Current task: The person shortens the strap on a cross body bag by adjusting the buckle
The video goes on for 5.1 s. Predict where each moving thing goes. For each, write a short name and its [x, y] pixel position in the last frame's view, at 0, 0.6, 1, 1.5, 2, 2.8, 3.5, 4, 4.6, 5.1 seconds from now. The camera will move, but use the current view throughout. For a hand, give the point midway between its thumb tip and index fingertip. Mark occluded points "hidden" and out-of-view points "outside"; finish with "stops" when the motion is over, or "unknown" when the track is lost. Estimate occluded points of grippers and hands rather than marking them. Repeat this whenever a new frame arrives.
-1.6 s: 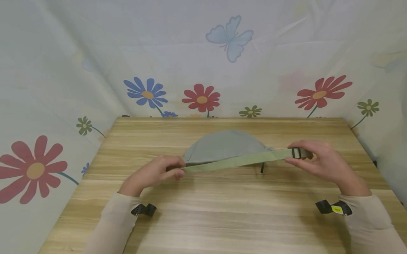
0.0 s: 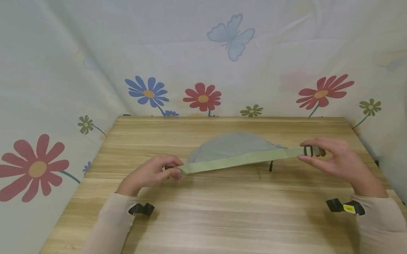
left hand: [179, 171] [179, 168] [184, 172] [184, 175] [188, 179] [170, 173] [165, 153] [163, 145] [162, 162] [172, 170]
right hand: [292, 154] [295, 152] [290, 154] [285, 156] [280, 155] [289, 149] [294, 148] [295, 146] [300, 147] [298, 150]

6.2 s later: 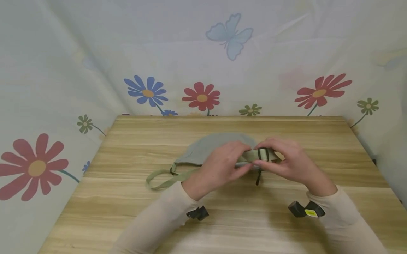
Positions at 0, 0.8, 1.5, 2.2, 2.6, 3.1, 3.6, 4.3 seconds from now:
gray crossbody bag with green strap: [220, 147] [227, 147] [230, 145] [231, 144] [232, 145] [231, 147] [231, 146] [229, 143]
left hand: [247, 157] [217, 155] [188, 153] [174, 148] [170, 150] [169, 151] [168, 155] [170, 158]
right hand: [251, 157] [260, 155] [280, 152] [297, 149] [300, 147] [303, 142] [301, 147] [292, 157]

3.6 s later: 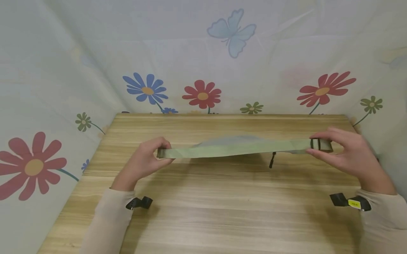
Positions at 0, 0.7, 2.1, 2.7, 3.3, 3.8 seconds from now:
gray crossbody bag with green strap: [233, 145] [230, 143] [222, 142] stops
left hand: [168, 154] [170, 157] [172, 163] stops
right hand: [305, 147] [294, 156] [277, 165] stops

